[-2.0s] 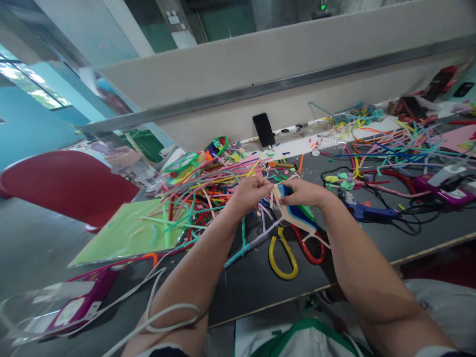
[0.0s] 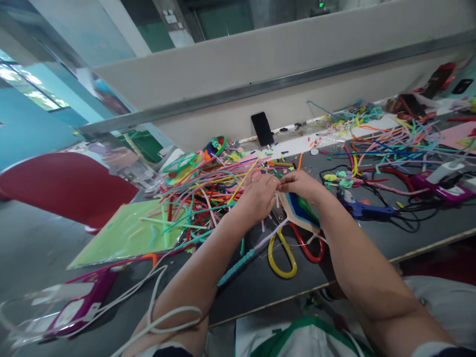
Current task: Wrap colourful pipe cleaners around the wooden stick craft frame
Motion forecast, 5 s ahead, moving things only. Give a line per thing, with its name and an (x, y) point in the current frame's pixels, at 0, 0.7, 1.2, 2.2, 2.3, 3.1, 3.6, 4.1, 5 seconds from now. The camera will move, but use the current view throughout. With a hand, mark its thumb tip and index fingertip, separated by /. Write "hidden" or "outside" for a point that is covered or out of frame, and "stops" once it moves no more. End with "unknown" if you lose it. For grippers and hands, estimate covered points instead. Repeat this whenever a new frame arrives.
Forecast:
green, blue and cream pipe cleaner umbrella craft: (299, 211) (298, 209) (294, 210) (291, 206) (290, 206) (267, 163) (275, 159) stops
left hand: (273, 195)/(279, 189) (274, 188)/(274, 193) (276, 183)/(270, 187) (276, 194)/(273, 190) (274, 190)/(271, 189) (243, 162)/(241, 171) (257, 167)/(255, 164) (253, 168)/(250, 169) (251, 167)/(253, 172)
right hand: (277, 190)/(279, 191) (277, 191)/(277, 192) (276, 187)/(276, 191) (273, 188)/(283, 196) (274, 185)/(281, 194) (272, 182)/(270, 176) (273, 175)/(270, 178) (270, 180)/(266, 180) (275, 179)/(269, 177)

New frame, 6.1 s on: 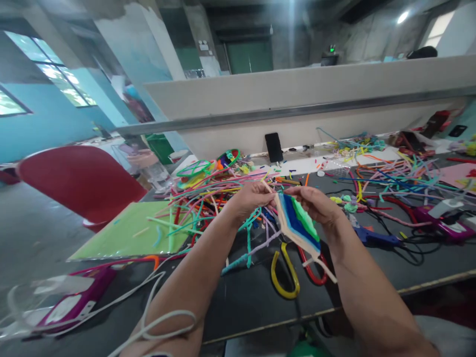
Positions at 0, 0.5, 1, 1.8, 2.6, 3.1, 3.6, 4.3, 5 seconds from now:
green, blue and cream pipe cleaner umbrella craft: (297, 224) (297, 230) (296, 233) (295, 233) (295, 233) (295, 233) (297, 234) (298, 234) (306, 231)
left hand: (279, 196)/(275, 199) (281, 210)/(278, 209) (279, 210)/(276, 213) (279, 209)/(275, 209) (277, 209)/(273, 211) (279, 207)/(274, 208) (281, 206)/(274, 207) (283, 203)/(275, 206) (281, 208)/(277, 206)
right hand: (299, 191)/(288, 192) (285, 206)/(281, 207) (285, 209)/(280, 208) (280, 209)/(279, 211) (279, 211)/(279, 212) (276, 211)/(276, 210) (279, 213)/(279, 210) (278, 210)/(280, 209) (286, 204)/(287, 205)

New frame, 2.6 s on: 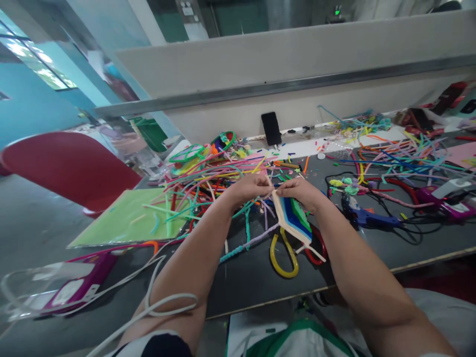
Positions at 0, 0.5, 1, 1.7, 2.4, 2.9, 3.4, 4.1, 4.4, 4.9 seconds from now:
green, blue and cream pipe cleaner umbrella craft: (293, 216) (293, 216) (296, 217) (297, 217) (304, 214) (305, 212) (306, 212) (307, 212) (306, 211) (312, 198)
left hand: (274, 193)/(270, 195) (277, 190)/(271, 191) (279, 190)/(271, 190) (280, 186)/(272, 189) (279, 191)/(275, 190) (294, 205)/(291, 214) (300, 208)/(291, 215) (304, 206)/(295, 212) (305, 206)/(295, 212) (281, 205)/(278, 204)
right hand: (276, 194)/(277, 196) (274, 194)/(273, 193) (276, 196)/(277, 193) (276, 193)/(277, 192) (284, 187)/(285, 188) (286, 186)/(288, 187) (286, 185)/(289, 187) (287, 184)/(292, 188) (288, 184)/(292, 187) (304, 171)/(304, 173)

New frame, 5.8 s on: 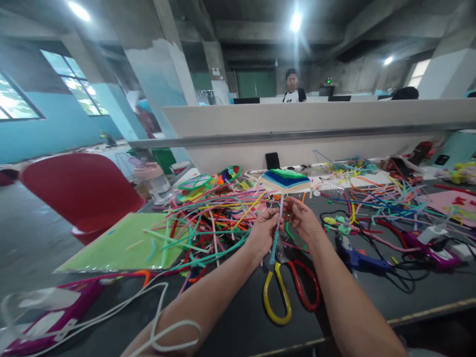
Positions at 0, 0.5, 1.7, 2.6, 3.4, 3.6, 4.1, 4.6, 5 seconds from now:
green, blue and cream pipe cleaner umbrella craft: (286, 179) (296, 191) (259, 212) (262, 209) (268, 215) (274, 211) (305, 185) (297, 189) (285, 185)
left hand: (281, 216)/(279, 213) (293, 230)/(286, 240) (262, 215)/(253, 217) (265, 211)/(262, 214) (270, 219)/(267, 222) (267, 207)/(264, 202) (281, 208)/(280, 205) (293, 220)/(291, 218) (290, 220)/(287, 215)
right hand: (292, 207)/(289, 200) (296, 208)/(296, 210) (274, 220)/(272, 219) (267, 222)/(268, 220) (285, 210)/(285, 210) (294, 204)/(296, 208) (329, 193)/(330, 197) (320, 196)/(321, 200) (314, 196)/(312, 193)

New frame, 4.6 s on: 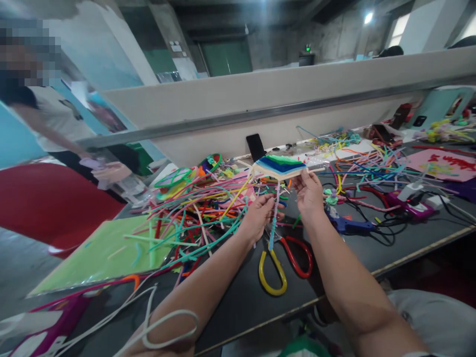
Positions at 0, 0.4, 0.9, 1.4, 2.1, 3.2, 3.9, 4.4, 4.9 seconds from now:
green, blue and cream pipe cleaner umbrella craft: (279, 167) (266, 165) (255, 163) (253, 162) (256, 165) (250, 162) (243, 160) (244, 155) (251, 154)
left hand: (278, 199)/(277, 198) (276, 199)/(273, 195) (267, 195)/(265, 193) (265, 194)/(263, 193) (267, 196)/(266, 193) (263, 196)/(261, 193) (258, 193)/(256, 189) (254, 189)/(254, 186) (246, 184)/(255, 181)
right hand: (303, 171)/(304, 174) (297, 172)/(296, 169) (277, 183)/(273, 182) (277, 184)/(275, 182) (278, 183)/(277, 181) (267, 191)/(265, 187) (264, 194)/(262, 185) (250, 206)/(258, 200) (252, 202)/(254, 203)

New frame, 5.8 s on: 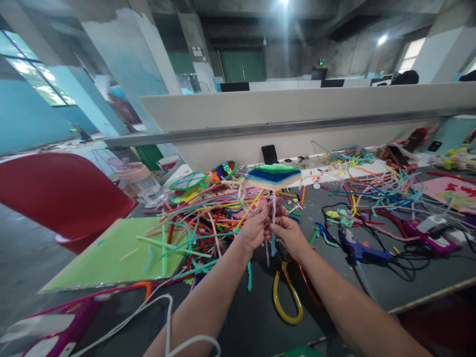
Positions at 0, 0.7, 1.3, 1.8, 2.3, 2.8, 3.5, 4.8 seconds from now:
green, blue and cream pipe cleaner umbrella craft: (273, 176) (278, 169) (251, 190) (252, 173) (277, 188) (283, 186) (276, 196) (282, 205)
left hand: (269, 206)/(280, 200) (259, 202)/(269, 191) (257, 207)/(265, 207) (254, 192)/(255, 193) (272, 204)/(272, 213) (268, 206)/(270, 198) (249, 207)/(266, 197) (261, 212)/(275, 206)
right hand: (270, 226)/(270, 227) (275, 223)/(274, 222) (267, 243)/(264, 243) (296, 206)/(294, 201) (303, 203)/(301, 203) (307, 202)/(306, 207) (304, 201)/(307, 214) (306, 200)/(302, 211)

